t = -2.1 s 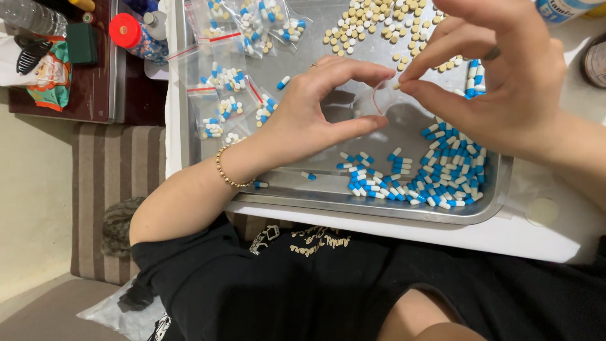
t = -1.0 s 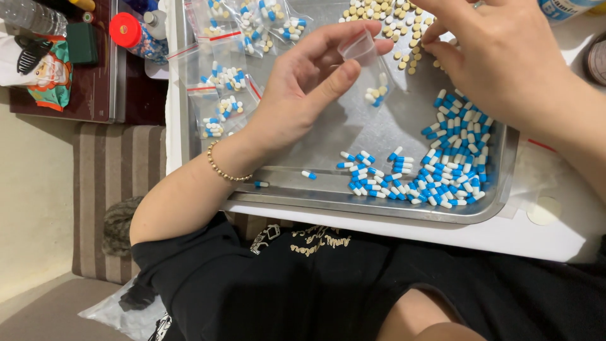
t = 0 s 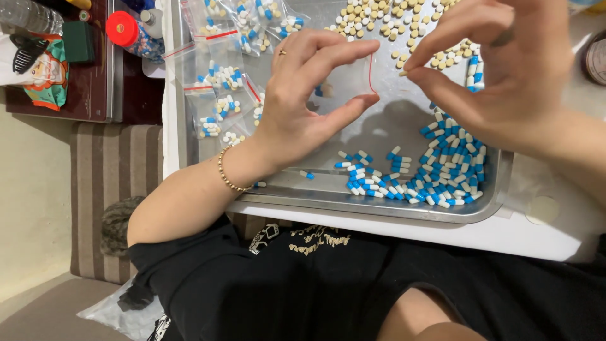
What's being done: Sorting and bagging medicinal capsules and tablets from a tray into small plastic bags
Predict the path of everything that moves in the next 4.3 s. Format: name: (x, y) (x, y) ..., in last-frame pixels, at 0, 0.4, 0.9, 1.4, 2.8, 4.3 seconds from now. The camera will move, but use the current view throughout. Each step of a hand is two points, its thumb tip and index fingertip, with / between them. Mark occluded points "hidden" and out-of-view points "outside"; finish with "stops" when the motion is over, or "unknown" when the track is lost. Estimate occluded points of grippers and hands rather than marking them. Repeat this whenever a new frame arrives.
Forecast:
small clear zip bag with capsules and tablets: (346, 81) (357, 86) (343, 63) (348, 62) (367, 75) (371, 75)
left hand: (377, 92)/(371, 49) (380, 98)/(379, 57) (364, 75)/(357, 24) (365, 78)/(362, 28) (381, 93)/(386, 44) (386, 94)/(392, 46)
right hand: (406, 66)/outside (391, 77)/(431, 8) unknown

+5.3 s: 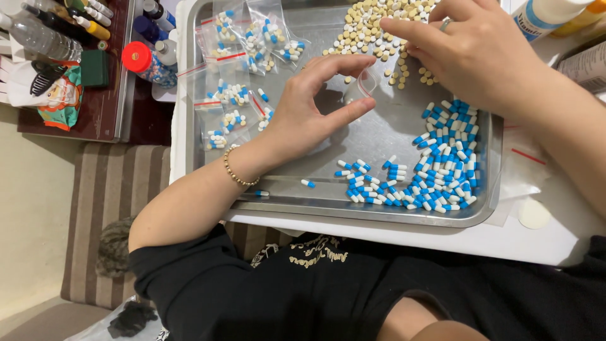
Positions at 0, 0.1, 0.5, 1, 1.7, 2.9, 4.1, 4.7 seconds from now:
small clear zip bag with capsules and tablets: (361, 86) (361, 86) (361, 91) (363, 98) (362, 89) (356, 99) (379, 93) (368, 114)
left hand: (371, 102)/(373, 62) (371, 103)/(373, 62) (372, 107)/(374, 66) (374, 116)/(378, 75) (372, 106)/(374, 67) (376, 113)/(377, 71) (363, 92)/(366, 89) (377, 123)/(381, 98)
right hand: (416, 43)/(390, 26) (419, 47)/(392, 25) (414, 46)/(421, 45) (389, 83)/(392, 48) (433, 45)/(418, 23) (398, 73)/(411, 28) (396, 84)/(407, 56) (386, 117)/(378, 54)

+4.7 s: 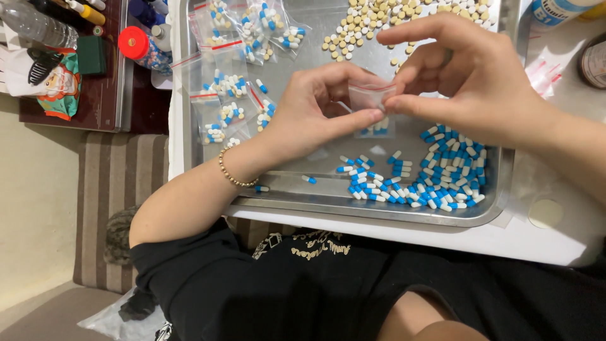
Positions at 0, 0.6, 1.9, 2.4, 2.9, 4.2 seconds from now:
small clear zip bag with capsules and tablets: (372, 107) (379, 106) (390, 123) hidden hidden hidden
blue and white capsule: (309, 179) (309, 179) (309, 179) (309, 179) (309, 179) (322, 157)
left hand: (381, 117)/(386, 88) (375, 99)/(379, 90) (374, 109)/(380, 100) unknown
right hand: (392, 110)/(383, 40) (390, 102)/(394, 94) (384, 109)/(394, 103) (429, 34)/(422, 24) (438, 33)/(435, 17) (430, 43)/(411, 37)

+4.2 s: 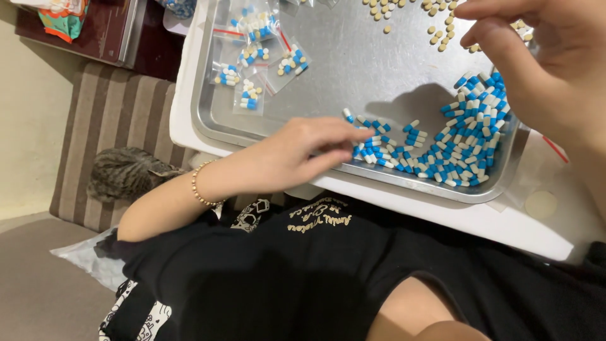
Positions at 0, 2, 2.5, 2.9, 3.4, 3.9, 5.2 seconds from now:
small clear zip bag with red seal: hidden (539, 166) (543, 161) (512, 111) (452, 15) (442, 12) (448, 76)
left hand: (347, 156)/(376, 135) (455, 161)/(470, 128) (408, 165)/(404, 183) (418, 171)/(401, 186) (429, 172)/(411, 182) (460, 79)/(445, 69) (444, 87)/(432, 90)
right hand: (482, 19)/(463, 9) (545, 184)/(564, 120) (552, 149)/(556, 121) unknown

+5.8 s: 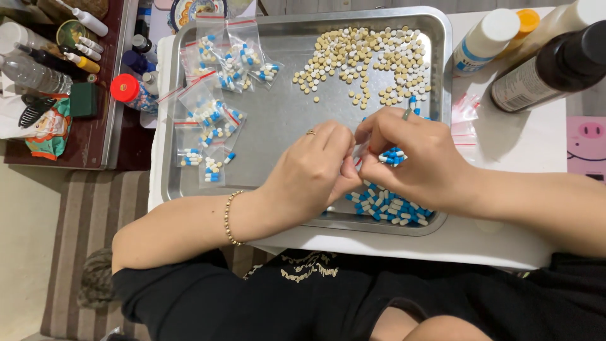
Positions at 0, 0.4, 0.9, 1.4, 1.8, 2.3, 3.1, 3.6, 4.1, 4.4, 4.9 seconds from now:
small clear zip bag with red seal: (359, 152) (360, 149) (365, 150) (295, 143) (232, 137) (143, 129) (256, 132) (337, 147) (333, 152) (323, 142) (326, 144)
left hand: (346, 159)/(343, 156) (344, 157)/(342, 155) (368, 151)/(374, 123) (369, 177)/(378, 156) (358, 190)/(377, 172) (177, 120)/(132, 100) (287, 145)/(270, 110) (359, 169)/(355, 127) (352, 171)/(349, 132) (339, 158)/(334, 120) (340, 161)/(337, 125)
right hand: (367, 157)/(379, 156) (370, 151)/(384, 153) (375, 141)/(376, 137) (362, 160)/(379, 165) (356, 171)/(364, 177) (287, 134)/(250, 133) (344, 120)/(325, 116) (366, 147)/(362, 142) (372, 156)/(355, 152) (385, 166)/(358, 161) (386, 152)/(363, 149)

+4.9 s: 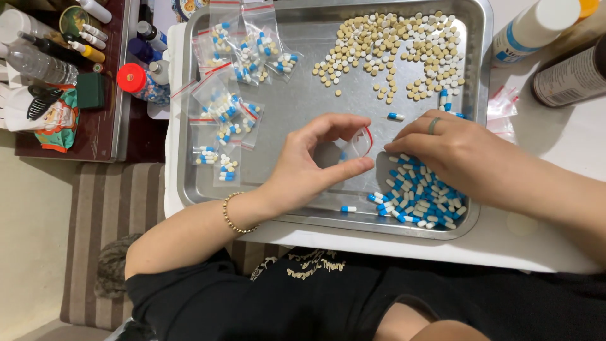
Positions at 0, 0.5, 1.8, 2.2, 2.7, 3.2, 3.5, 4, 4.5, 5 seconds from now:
small clear zip bag with red seal: (354, 146) (360, 163) (353, 141) (321, 135) (310, 128) (353, 138) (362, 159) (360, 133) (356, 108) (353, 113)
left hand: (370, 164)/(367, 125) (381, 187)/(382, 147) (364, 157)/(361, 118) (313, 123)/(329, 95) (283, 107)/(326, 87) (353, 146)/(364, 115) (378, 175)/(381, 139) (365, 148)/(369, 119) (374, 124)/(376, 95) (365, 134)/(371, 107)
right hand: (414, 152)/(389, 148) (394, 167)/(383, 156) (425, 166)/(386, 163) (420, 154)/(390, 146) (432, 122)/(411, 123) (430, 131)/(433, 127) (408, 161)/(394, 162) (426, 62)/(413, 51) (411, 86)/(393, 89) (395, 73)/(383, 70)

